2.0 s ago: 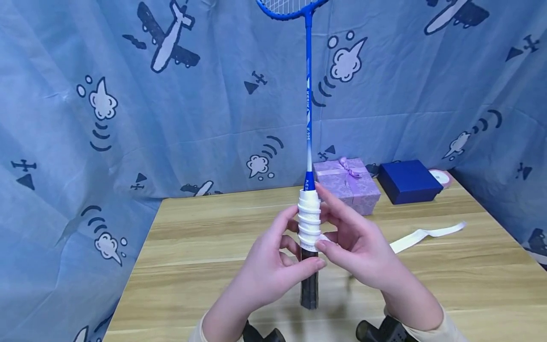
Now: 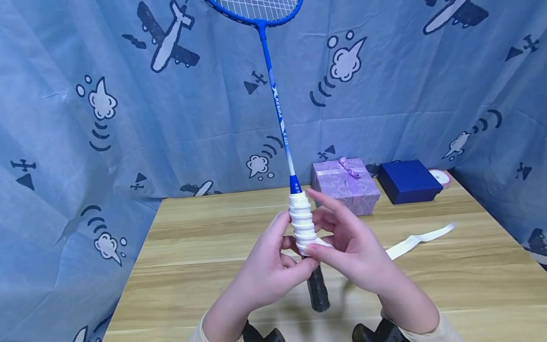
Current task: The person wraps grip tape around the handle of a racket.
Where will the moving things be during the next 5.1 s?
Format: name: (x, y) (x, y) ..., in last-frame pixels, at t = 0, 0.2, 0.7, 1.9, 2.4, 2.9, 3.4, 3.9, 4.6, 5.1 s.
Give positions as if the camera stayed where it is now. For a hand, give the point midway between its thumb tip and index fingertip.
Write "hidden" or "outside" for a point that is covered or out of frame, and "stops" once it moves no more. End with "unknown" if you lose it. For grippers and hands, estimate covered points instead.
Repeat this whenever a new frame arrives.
blue badminton racket: (281, 122) (283, 122) (294, 118) (293, 117) (292, 119) (291, 117) (290, 117) (289, 116) (294, 109) (290, 112)
left hand: (325, 237) (324, 239) (323, 237) (321, 228) (317, 227) (320, 229) (320, 231) (321, 232) (325, 233) (324, 243)

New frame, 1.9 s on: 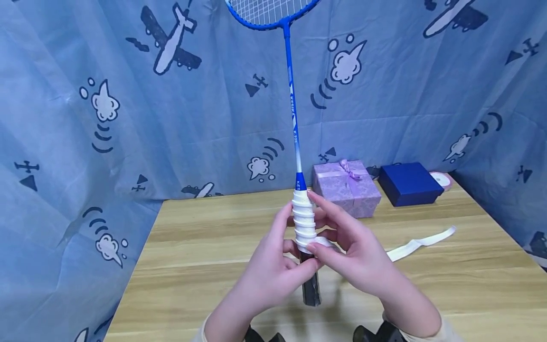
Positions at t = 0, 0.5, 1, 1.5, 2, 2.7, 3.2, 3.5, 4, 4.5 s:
blue badminton racket: (294, 119) (293, 120) (292, 119) (291, 119) (290, 117) (295, 111) (291, 114) (293, 114) (294, 112) (281, 114)
left hand: (322, 229) (317, 228) (321, 231) (321, 233) (322, 234) (326, 234) (325, 244) (326, 245) (324, 235) (322, 234)

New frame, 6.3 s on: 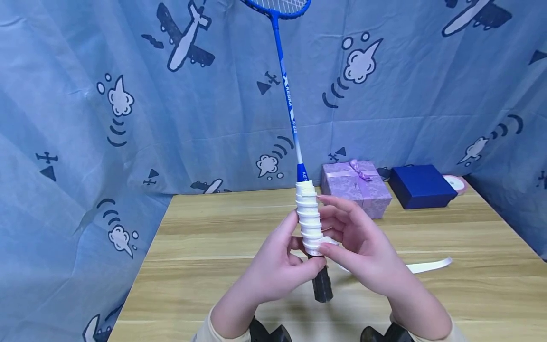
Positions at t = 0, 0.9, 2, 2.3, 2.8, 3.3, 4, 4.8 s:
blue badminton racket: (291, 111) (282, 112) (300, 106) (294, 108) (286, 106) (291, 105) (287, 108) (302, 104)
left hand: (332, 238) (330, 235) (324, 226) (323, 225) (324, 225) (325, 229) (325, 229) (330, 229)

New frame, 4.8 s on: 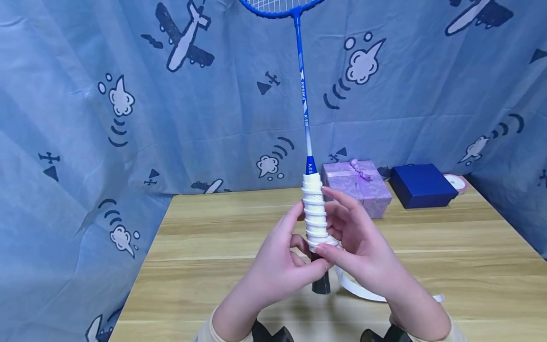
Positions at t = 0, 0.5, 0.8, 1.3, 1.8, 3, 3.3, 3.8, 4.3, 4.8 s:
blue badminton racket: (305, 105) (303, 106) (299, 103) (299, 102) (296, 101) (288, 98) (289, 99) (280, 98) stops
right hand: (330, 219) (331, 216) (333, 216) (332, 221) (331, 221) (332, 223) (329, 223) (331, 231) (329, 225) (330, 223)

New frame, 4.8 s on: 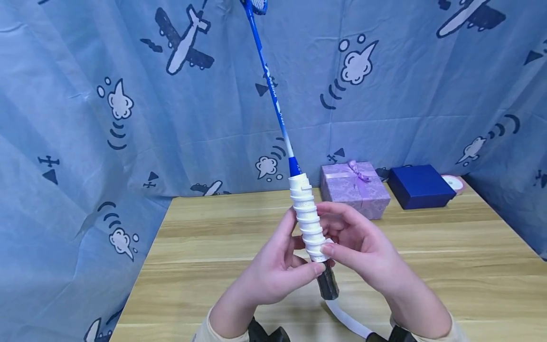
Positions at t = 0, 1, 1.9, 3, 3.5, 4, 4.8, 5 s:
blue badminton racket: (276, 104) (261, 117) (275, 110) (262, 117) (252, 126) (262, 123) (281, 114) (279, 112)
white grip tape: (314, 238) (306, 240) (310, 236) (307, 241) (304, 245) (303, 246) (303, 239) (303, 240)
left hand: (329, 234) (314, 222) (315, 218) (311, 218) (309, 214) (308, 210) stops
right hand: (327, 228) (320, 232) (320, 227) (318, 229) (311, 235) (314, 233) (313, 228) (315, 227)

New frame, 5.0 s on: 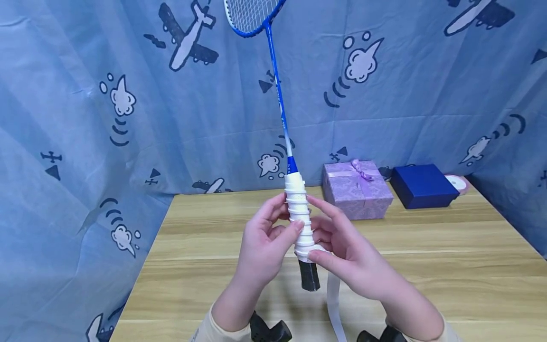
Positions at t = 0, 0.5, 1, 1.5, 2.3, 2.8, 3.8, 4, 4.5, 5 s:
blue badminton racket: (282, 109) (283, 105) (272, 105) (267, 108) (273, 107) (269, 105) (269, 103) (272, 100) (261, 102) (270, 101)

